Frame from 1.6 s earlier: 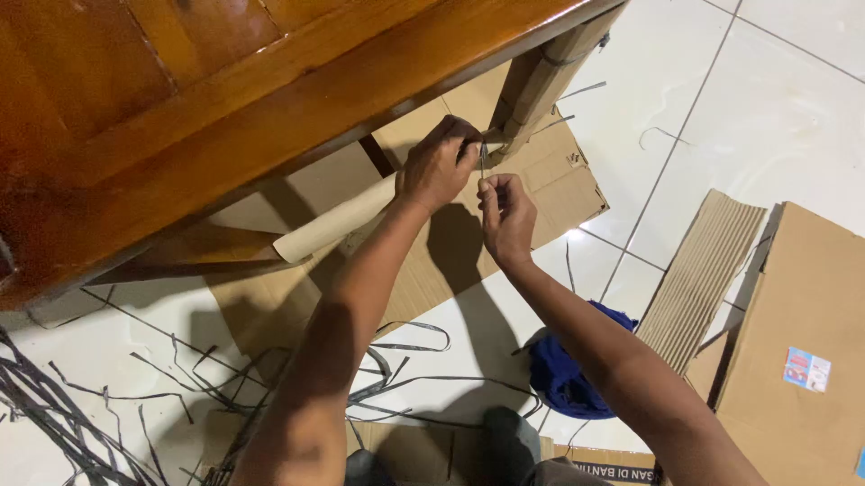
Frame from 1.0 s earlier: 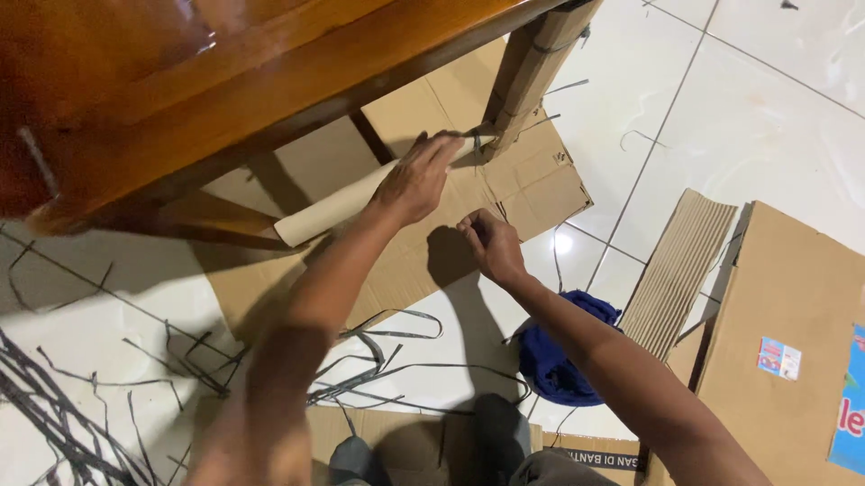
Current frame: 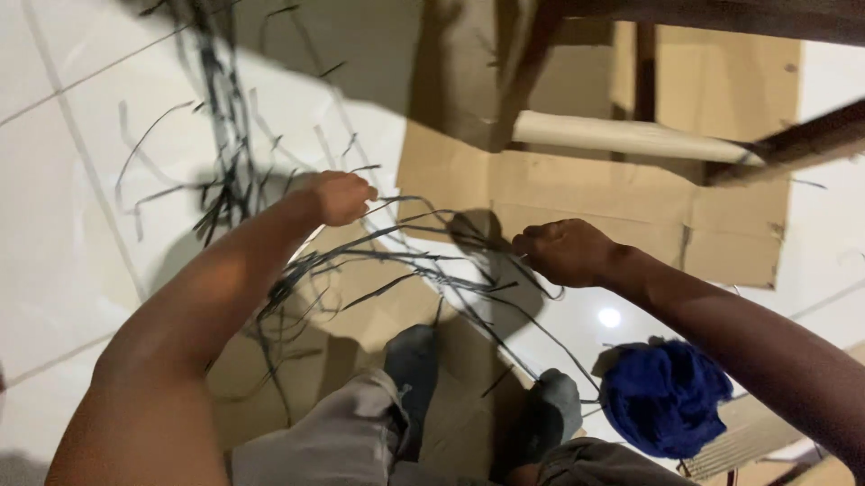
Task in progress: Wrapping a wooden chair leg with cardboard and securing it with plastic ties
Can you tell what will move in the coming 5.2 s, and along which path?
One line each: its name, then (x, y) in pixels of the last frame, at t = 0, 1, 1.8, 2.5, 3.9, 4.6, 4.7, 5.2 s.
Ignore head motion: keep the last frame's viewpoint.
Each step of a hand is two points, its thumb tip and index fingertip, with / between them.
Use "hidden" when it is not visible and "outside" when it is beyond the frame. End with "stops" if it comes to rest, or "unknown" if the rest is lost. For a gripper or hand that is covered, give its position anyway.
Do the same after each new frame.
black plastic tie: hidden (307, 166) (332, 186) (549, 205) (633, 229) (655, 193) (656, 193) (671, 170)
left hand: (363, 206)/(364, 206) (328, 215)/(331, 199) (335, 215)/(336, 206) (503, 272)/(532, 261) (577, 198)/(568, 203) (630, 162)/(615, 167) (639, 154)/(626, 160) (678, 120)/(677, 117)
right hand: (530, 260)/(529, 253) (491, 277)/(495, 273) (500, 273)/(507, 275) (542, 192)/(530, 203) (643, 239)/(637, 241) (652, 187)/(651, 202) (650, 190)/(650, 205) (663, 178)/(655, 181)

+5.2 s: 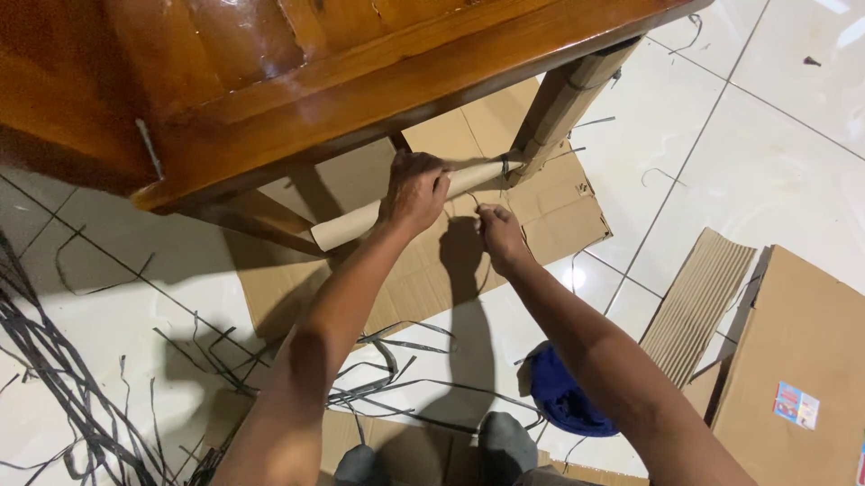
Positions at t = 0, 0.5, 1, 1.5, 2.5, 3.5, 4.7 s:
black plastic tie: (477, 205) (461, 191) (456, 188) (460, 189) (454, 159) (461, 178) (462, 176)
left hand: (449, 173)/(449, 168) (436, 157)/(429, 154) (452, 163)/(445, 161) (460, 137)/(443, 164) (454, 173)/(454, 170) (457, 161)/(447, 162) (462, 173)/(464, 170)
right hand: (480, 208)/(477, 213) (468, 189)/(468, 185) (460, 187)/(464, 185) (464, 194)/(461, 204) (451, 139)/(453, 155) (452, 192)/(447, 190) (465, 192)/(470, 195)

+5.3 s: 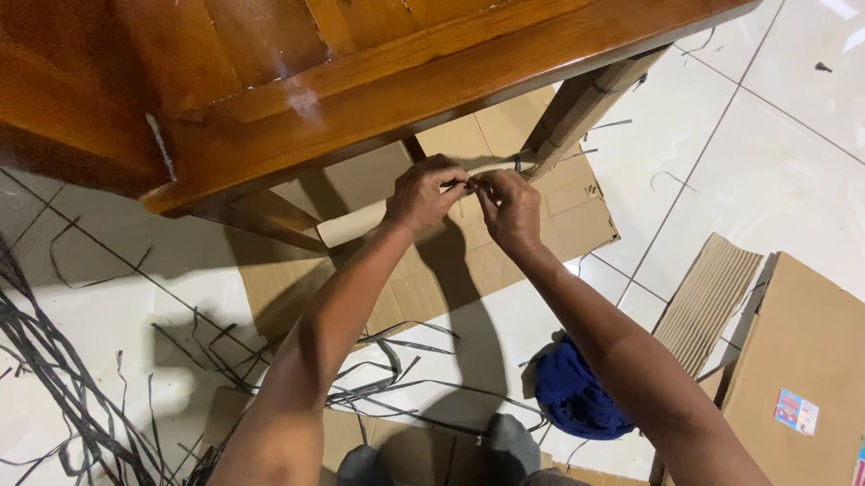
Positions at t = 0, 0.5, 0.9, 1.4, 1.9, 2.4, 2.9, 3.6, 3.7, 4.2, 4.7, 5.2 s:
left hand: (465, 186)/(466, 179) (463, 179)/(464, 176) (458, 167)/(464, 171) (462, 169)/(460, 169) (459, 167)/(453, 165) (464, 181)/(461, 179) (459, 173)/(456, 170) (459, 166)/(452, 168) (461, 166)/(455, 169) (464, 178)/(459, 178) (468, 175)/(459, 171) (461, 176)/(461, 172)
right hand: (476, 187)/(475, 183) (472, 187)/(474, 186) (473, 183)/(471, 191) (478, 180)/(479, 188) (476, 196)/(478, 204) (483, 182)/(483, 192) (485, 199)/(482, 206) (477, 205)/(470, 198) (476, 207)/(470, 200) (476, 186)/(472, 179) (464, 183)/(469, 183) (470, 180)/(469, 182)

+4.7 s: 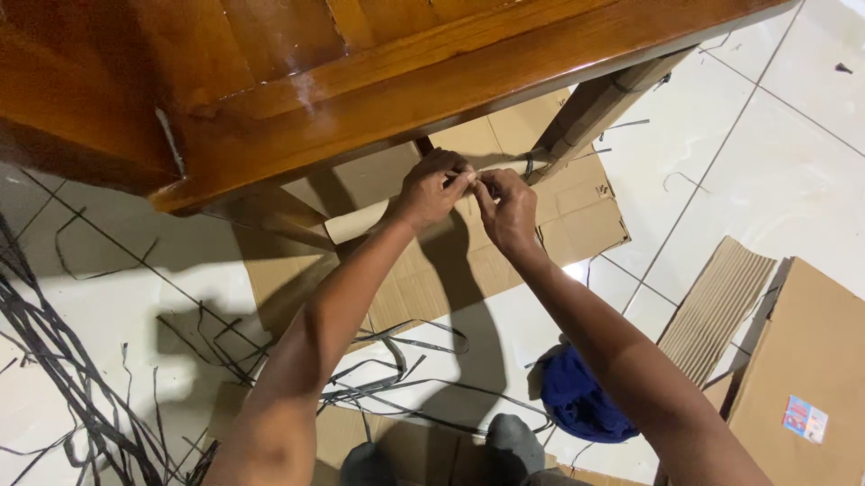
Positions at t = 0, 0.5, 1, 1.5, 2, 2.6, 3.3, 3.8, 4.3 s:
right hand: (471, 182)/(476, 182) (477, 179)/(476, 181) (482, 177)/(493, 175) (478, 178)/(482, 174) stops

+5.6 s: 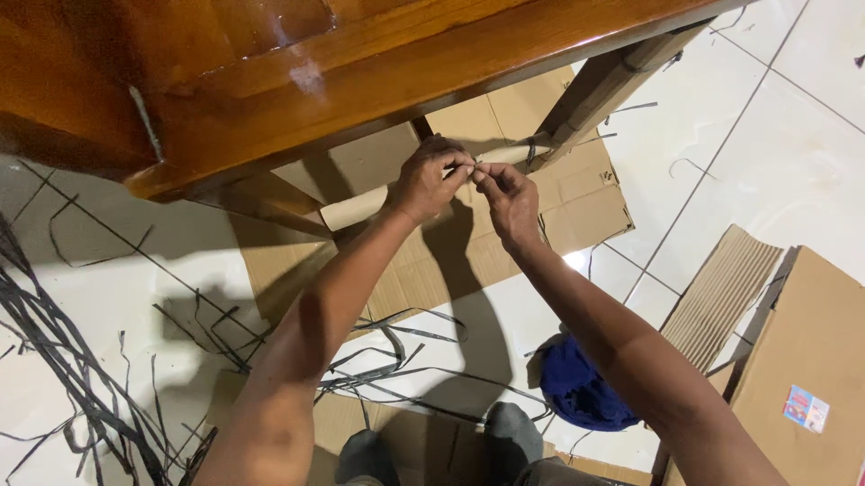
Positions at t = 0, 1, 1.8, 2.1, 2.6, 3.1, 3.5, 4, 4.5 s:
black plastic tie: (200, 324) (200, 324) (200, 324) (200, 324) (200, 324) (200, 324) (200, 324) (236, 350) (346, 293)
left hand: (469, 170)/(468, 166) (468, 169)/(468, 164) (461, 171)/(465, 153) (429, 206)/(453, 178) (321, 317)/(337, 305) (249, 342)/(255, 347) (261, 373)/(266, 369) (288, 362)/(278, 365) (347, 285)/(342, 275)
right hand: (475, 175)/(476, 171) (482, 187)/(481, 193) (518, 168)/(514, 171) (488, 221)/(486, 227) (444, 317)/(445, 316) (407, 356)/(406, 352) (400, 370)/(400, 362) (401, 367)/(401, 361) (351, 289)/(345, 295)

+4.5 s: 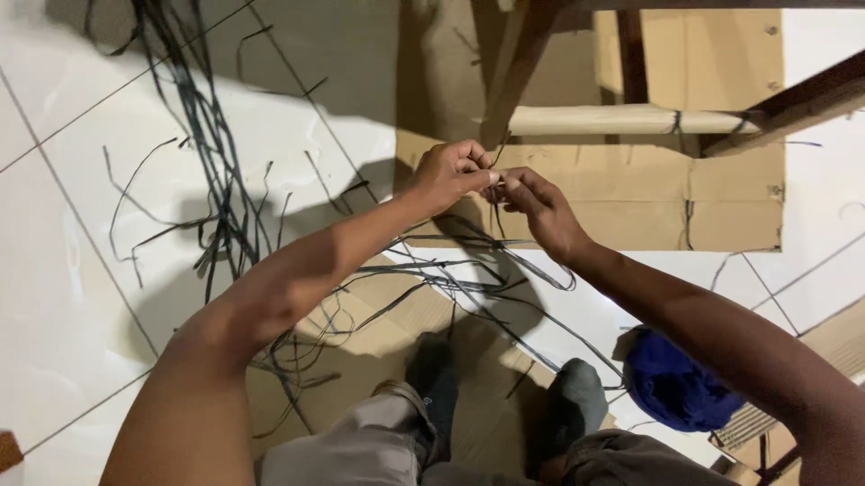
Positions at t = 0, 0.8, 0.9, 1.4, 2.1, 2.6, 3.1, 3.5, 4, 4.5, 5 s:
black plastic tie: (495, 185) (607, 176) (603, 174) (589, 141) (579, 138) (581, 138) (577, 139) (577, 134) (590, 111) (593, 95) (595, 102)
left hand: (494, 180)/(490, 171) (562, 128)/(578, 105) (559, 133)/(577, 101) (557, 123)/(560, 105) (572, 99)/(561, 98) (574, 96)/(555, 119) (581, 100)/(565, 109) (578, 95)/(571, 97) (583, 93)/(581, 91) (601, 68)/(572, 100) (592, 84)/(584, 86)
right hand: (509, 179)/(494, 185) (602, 177)/(602, 190) (596, 179)/(597, 191) (586, 137)/(587, 149) (587, 125)/(581, 131) (587, 125)/(587, 126) (581, 129)/(586, 125) (579, 132)/(578, 123) (594, 117)/(583, 135) (603, 73)/(593, 87) (611, 87)/(607, 101)

